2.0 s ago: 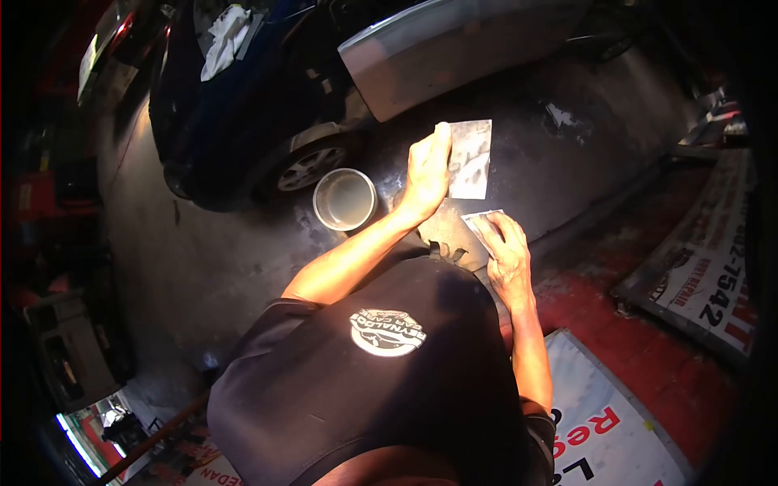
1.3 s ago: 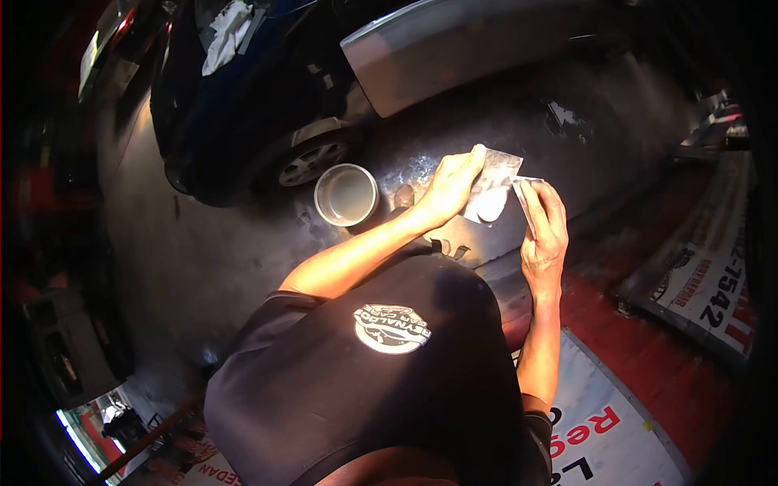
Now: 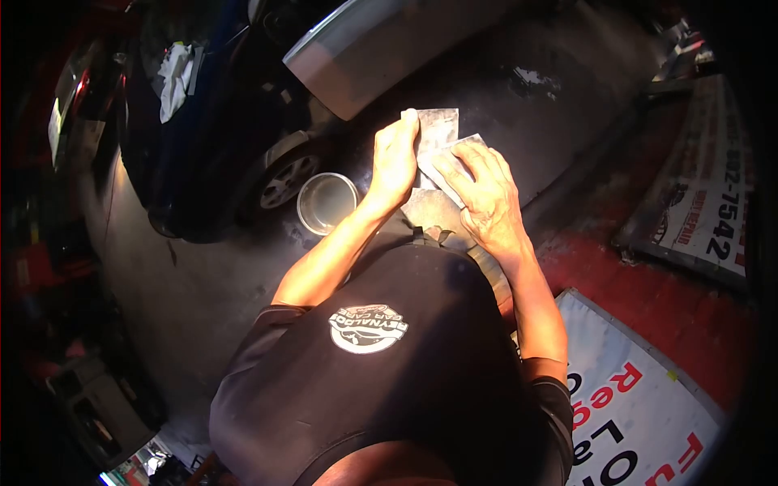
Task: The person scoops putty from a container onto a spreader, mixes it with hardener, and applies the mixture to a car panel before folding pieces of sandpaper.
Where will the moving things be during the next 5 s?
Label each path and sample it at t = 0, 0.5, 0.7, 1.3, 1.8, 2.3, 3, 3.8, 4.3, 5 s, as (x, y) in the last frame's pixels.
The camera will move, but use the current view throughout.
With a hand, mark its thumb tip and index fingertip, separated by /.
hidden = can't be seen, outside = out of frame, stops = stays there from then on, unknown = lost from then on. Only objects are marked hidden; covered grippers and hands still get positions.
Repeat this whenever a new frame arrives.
flat metal putty spreader: (435, 143) (426, 149) (440, 165) (440, 151) (439, 155) (436, 155) (432, 159) (443, 157) (438, 159) (417, 162)
flat metal putty spreader: (452, 169) (481, 195) (485, 194) (458, 195) (467, 185) (499, 167) (464, 180) (476, 183) (470, 191) (439, 186)
left hand: (410, 116)/(422, 143) (408, 121)/(428, 127) (424, 142)/(443, 139) (417, 123)/(432, 144) (427, 132)/(445, 134) (424, 129)/(442, 131) (425, 139)/(439, 143) (428, 133)/(449, 134) (430, 133)/(447, 136) (402, 147)/(415, 155)
right hand: (467, 187)/(441, 158) (486, 206)/(467, 182) (491, 209)/(472, 179) (457, 213)/(442, 189) (470, 208)/(457, 183) (497, 192)/(483, 160) (469, 204)/(450, 176) (481, 207)/(460, 183) (477, 211)/(460, 187) (438, 209)/(421, 191)

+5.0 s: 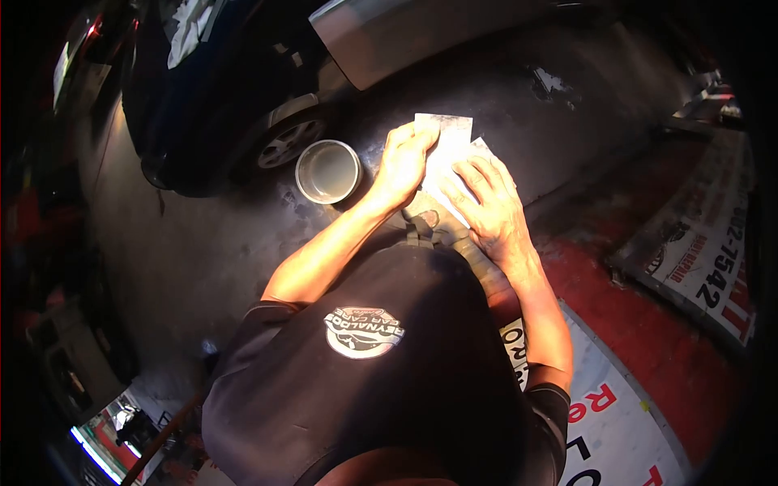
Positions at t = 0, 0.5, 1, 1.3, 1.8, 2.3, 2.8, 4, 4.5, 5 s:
flat metal putty spreader: (445, 149) (333, 143) (186, 188) (192, 228) (193, 268) (171, 240) (172, 223) (231, 202) (248, 199) (219, 194)
flat metal putty spreader: (467, 181) (359, 170) (272, 178) (241, 172) (228, 143) (181, 214) (181, 228) (250, 218) (265, 229) (233, 193)
left hand: (433, 131)/(444, 142) (313, 129)/(327, 126) (168, 183)/(179, 171) (178, 226)/(185, 217) (180, 270)/(185, 262) (154, 242)/(168, 231) (157, 222)/(169, 227) (208, 193)/(227, 196) (228, 191)/(242, 182) (197, 175)/(219, 177)
right hand: (460, 204)/(447, 182) (370, 202)/(344, 173) (299, 191)/(258, 169) (258, 182)/(233, 168) (236, 145)/(222, 134) (195, 210)/(175, 210) (193, 238)/(174, 240) (264, 239)/(232, 229) (292, 248)/(255, 234) (253, 212)/(222, 188)

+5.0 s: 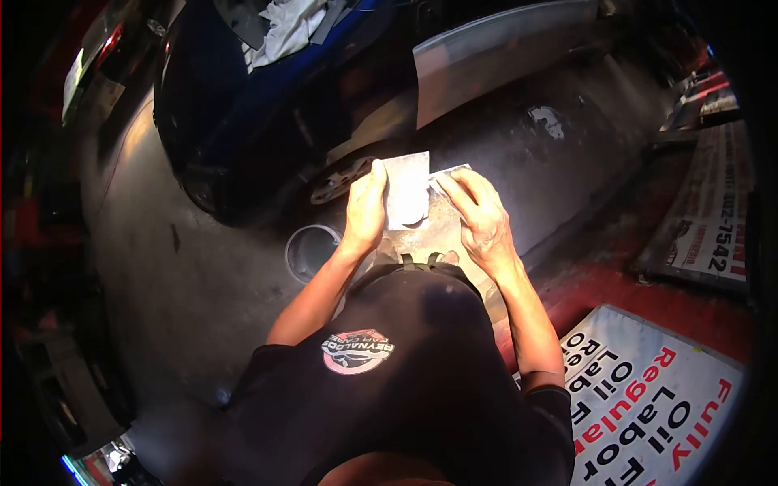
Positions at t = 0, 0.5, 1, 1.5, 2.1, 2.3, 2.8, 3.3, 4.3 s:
flat metal putty spreader: (405, 191) (359, 149) (384, 170) (398, 173) (410, 173) (411, 161) (399, 150) (407, 167) (409, 161)
flat metal putty spreader: (451, 186) (417, 207) (435, 207) (422, 200) (454, 187) (461, 180) (436, 203) (452, 191) (425, 176)
left hand: (380, 165)/(404, 173) (327, 136)/(352, 135) (361, 152)/(381, 149) (374, 149)/(387, 168) (393, 157)/(409, 156) (387, 137)/(411, 144) (371, 126)/(394, 132) (390, 150)/(406, 149) (394, 140)/(412, 142)
right hand: (468, 208)/(444, 178) (430, 227)/(408, 203) (451, 222)/(425, 198) (427, 223)/(404, 196) (462, 218)/(444, 186) (473, 203)/(459, 172) (450, 224)/(432, 198) (459, 221)/(438, 192) (434, 203)/(414, 177)

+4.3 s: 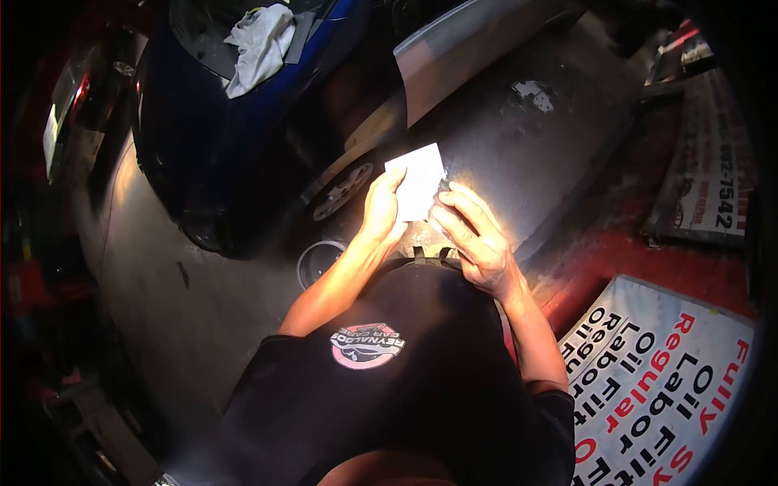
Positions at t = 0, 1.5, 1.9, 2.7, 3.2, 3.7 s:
flat metal putty spreader: (417, 182) (409, 181) (413, 176) (419, 185) (433, 166) (502, 142)
flat metal putty spreader: (442, 207) (457, 207) (432, 198) (451, 204) (477, 225) (537, 179)
left hand: (398, 163)/(417, 161) (390, 164)/(407, 161) (393, 147)/(410, 167) (404, 168)/(422, 165) (424, 141)/(439, 147) (500, 121)/(506, 127)
right hand: (455, 231)/(433, 212) (467, 229)/(444, 205) (440, 217)/(419, 193) (453, 227)/(441, 203) (476, 248)/(467, 235) (537, 198)/(527, 175)

